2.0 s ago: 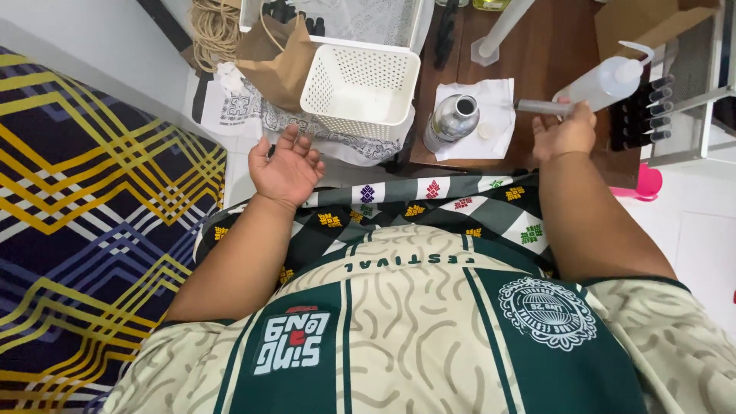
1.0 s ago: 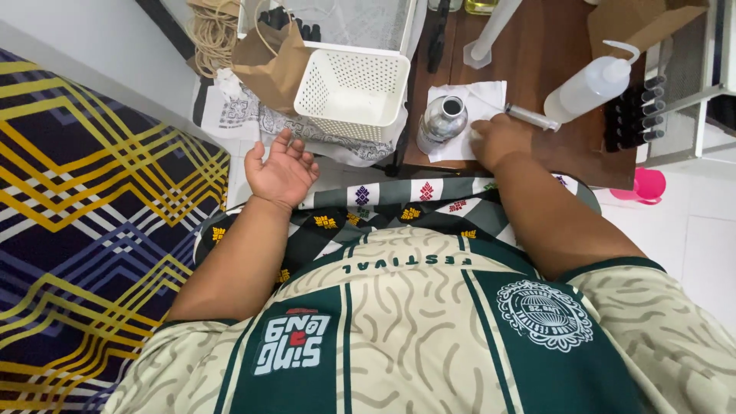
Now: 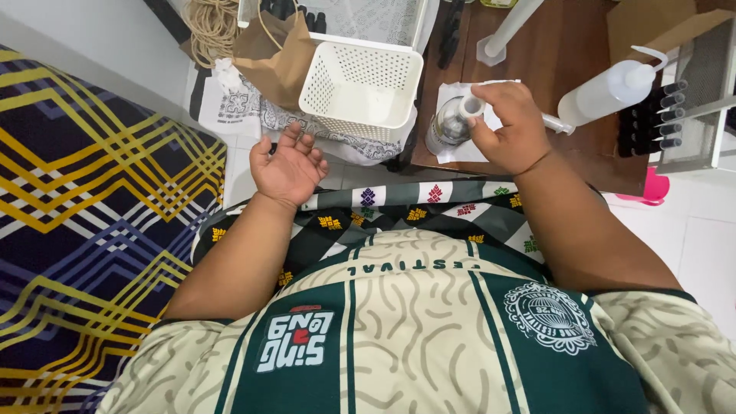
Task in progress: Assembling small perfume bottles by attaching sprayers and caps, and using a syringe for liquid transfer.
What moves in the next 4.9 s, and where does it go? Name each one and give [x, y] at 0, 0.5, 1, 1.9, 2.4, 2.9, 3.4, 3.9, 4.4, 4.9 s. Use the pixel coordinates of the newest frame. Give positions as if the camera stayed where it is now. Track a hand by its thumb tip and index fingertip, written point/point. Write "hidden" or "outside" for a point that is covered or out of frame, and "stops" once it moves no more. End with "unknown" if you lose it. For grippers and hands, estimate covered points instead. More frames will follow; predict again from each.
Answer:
translucent graduated cylinder: [513, 21] [513, 21] [513, 21] [513, 21] [513, 21] [513, 21] [513, 21] [524, 26] outside [561, 42]
small black perfume bottle: hidden hidden hidden hidden hidden hidden hidden hidden [427, 6] [483, 155]
left hand: [263, 140]/[296, 127] [264, 142]/[296, 128] [265, 141]/[297, 129] [266, 141]/[294, 128] [344, 62]/[340, 48] [325, 31]/[324, 24] [325, 19]/[319, 23] [333, 45]/[316, 36] [425, 14]/outside [477, 155]/[520, 123]
right hand: [471, 117]/[472, 90] [467, 119]/[476, 95] [472, 116]/[466, 92] [459, 118]/[454, 98] [450, 129]/[455, 102] [459, 137]/[456, 105] [522, 80]/[534, 53] [529, 9]/outside outside [553, 113]/[555, 39]

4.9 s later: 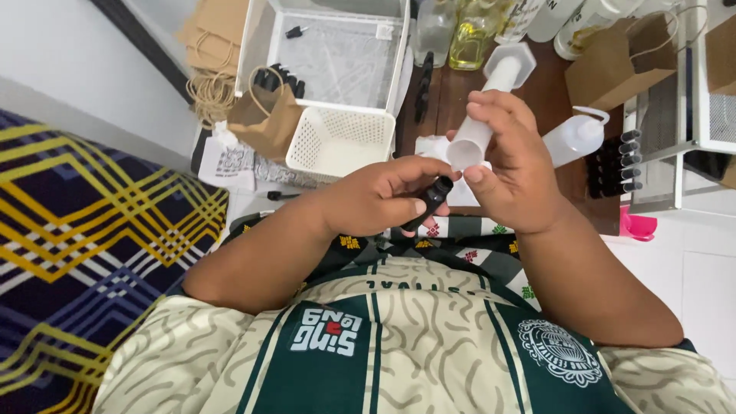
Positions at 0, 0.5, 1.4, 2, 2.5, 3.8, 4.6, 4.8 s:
translucent graduated cylinder: [489, 106] [484, 128] [473, 133] [473, 131] [471, 134] [471, 147] [518, 101] [512, 92]
small black perfume bottle: [428, 202] [412, 240] [402, 252] [400, 253] [400, 255] [405, 241] [321, 189] [313, 185]
left hand: [423, 203]/[456, 174] [407, 241]/[442, 212] [397, 253]/[434, 222] [398, 253]/[431, 230] [398, 255]/[431, 228] [398, 252]/[421, 233] [332, 198]/[324, 180] [326, 191]/[320, 178]
right hand: [471, 169]/[470, 109] [444, 217]/[448, 159] [431, 238]/[434, 172] [431, 237]/[431, 175] [428, 240]/[430, 178] [445, 245]/[443, 195] [564, 82]/[540, 73] [540, 69]/[538, 60]

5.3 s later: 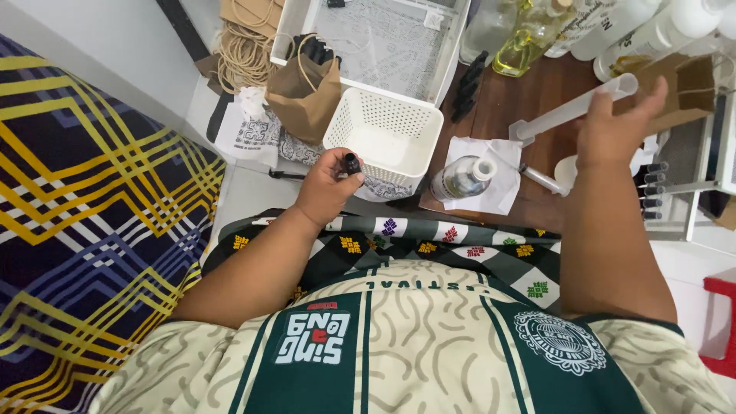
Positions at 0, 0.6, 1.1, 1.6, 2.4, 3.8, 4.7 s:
small black perfume bottle: [347, 166] [321, 151] [301, 156] [298, 155] [362, 161] [393, 200] [366, 198]
black sprayer top with dip tube: [336, 2] [336, 2] [336, 2] [344, 5] [466, 56] [444, 169] [377, 193]
left hand: [360, 175]/[356, 160] [335, 158]/[327, 140] [315, 160]/[301, 144] [311, 158]/[299, 145] [374, 171]/[376, 154] [401, 215]/[411, 196] [372, 210]/[380, 199]
right hand: [609, 89]/[658, 79] [429, 75]/[424, 64] [373, 59]/[366, 45] [356, 26]/[346, 18] [462, 74]/[475, 45] [439, 179]/[453, 157] [370, 203]/[385, 188]

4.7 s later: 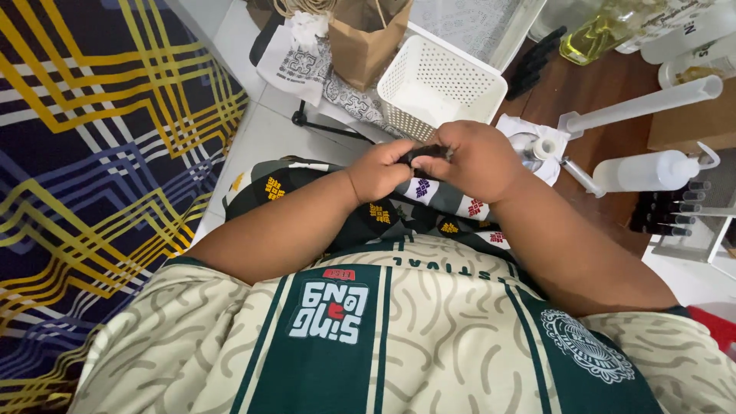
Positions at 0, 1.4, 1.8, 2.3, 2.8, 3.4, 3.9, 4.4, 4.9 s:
small black perfume bottle: [408, 159] [406, 164] [399, 175] [397, 160] [396, 163] [394, 159] [521, 111] [597, 174] [562, 187]
black sprayer top with dip tube: [429, 152] [419, 161] [423, 175] [417, 155] [416, 161] [416, 151] [565, 80] [642, 163] [590, 176]
left hand: [411, 171]/[422, 162] [418, 176]/[417, 162] [415, 190]/[412, 178] [410, 171]/[405, 161] [409, 173]/[405, 159] [410, 170]/[405, 160] [392, 152]/[402, 132] [382, 138]/[388, 131] [371, 132]/[374, 125]
right hand: [418, 161]/[435, 149] [422, 163]/[436, 162] [412, 184]/[425, 171] [409, 165]/[420, 151] [418, 155]/[432, 153] [411, 163]/[416, 149] [575, 81]/[560, 73] [674, 156]/[635, 157] [610, 162]/[594, 168]

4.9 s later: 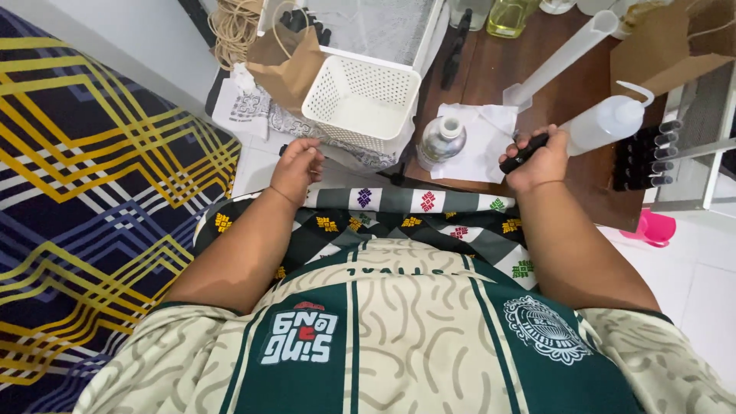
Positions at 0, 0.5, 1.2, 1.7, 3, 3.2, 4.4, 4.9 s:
small black perfume bottle: [514, 160] [530, 161] [530, 169] [515, 154] [467, 49] [467, 41] [460, 37] [460, 37]
black sprayer top with dip tube: [537, 143] [555, 142] [557, 150] [536, 131] [483, 37] [484, 28] [468, 19] [468, 19]
left hand: [314, 149]/[318, 142] [301, 141]/[311, 144] [307, 155]/[310, 154] [308, 151]/[304, 143] [318, 141]/[317, 136] [320, 142]/[319, 138] [317, 141]/[316, 137] [314, 136]/[314, 133]
right hand: [554, 124]/[539, 134] [558, 123]/[542, 134] [560, 125]/[544, 135] [515, 127]/[520, 118] [482, 55]/[494, 46] [484, 46]/[494, 38] [477, 55]/[484, 44] [468, 127]/[471, 122]

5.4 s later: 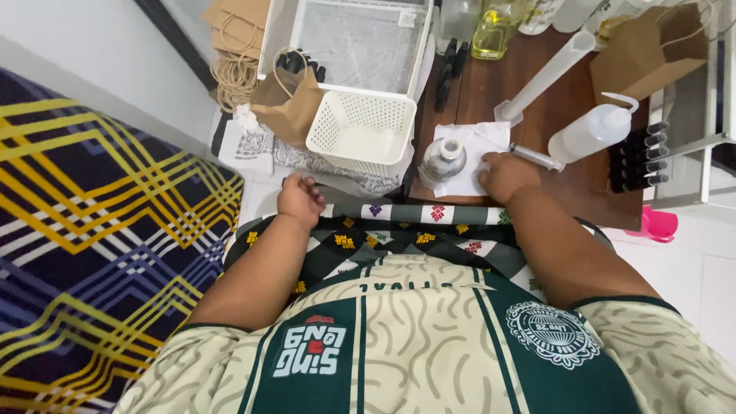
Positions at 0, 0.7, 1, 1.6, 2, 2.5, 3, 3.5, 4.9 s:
plastic syringe with needle: [536, 158] [536, 158] [536, 158] [536, 158] [536, 158] [536, 158] [536, 158] [537, 162] [545, 138]
small white bottle stopper: [452, 147] [452, 147] [452, 147] [452, 147] [456, 142] [495, 152] [495, 165] [496, 174] [496, 174]
left hand: [300, 174]/[307, 181] [308, 181]/[308, 184] [311, 185]/[306, 180] [300, 177]/[301, 178] [322, 183]/[321, 179] [354, 190]/[353, 185] [347, 192]/[346, 188] [346, 191]/[345, 188] [340, 187]/[340, 186]
right hand: [481, 175]/[483, 160] [513, 140]/[509, 136] [541, 117]/[537, 111] [462, 151]/[469, 129] [445, 152]/[459, 130] [484, 161]/[493, 143] [486, 172]/[494, 161] [534, 170]/[544, 163] [544, 135]/[544, 118]

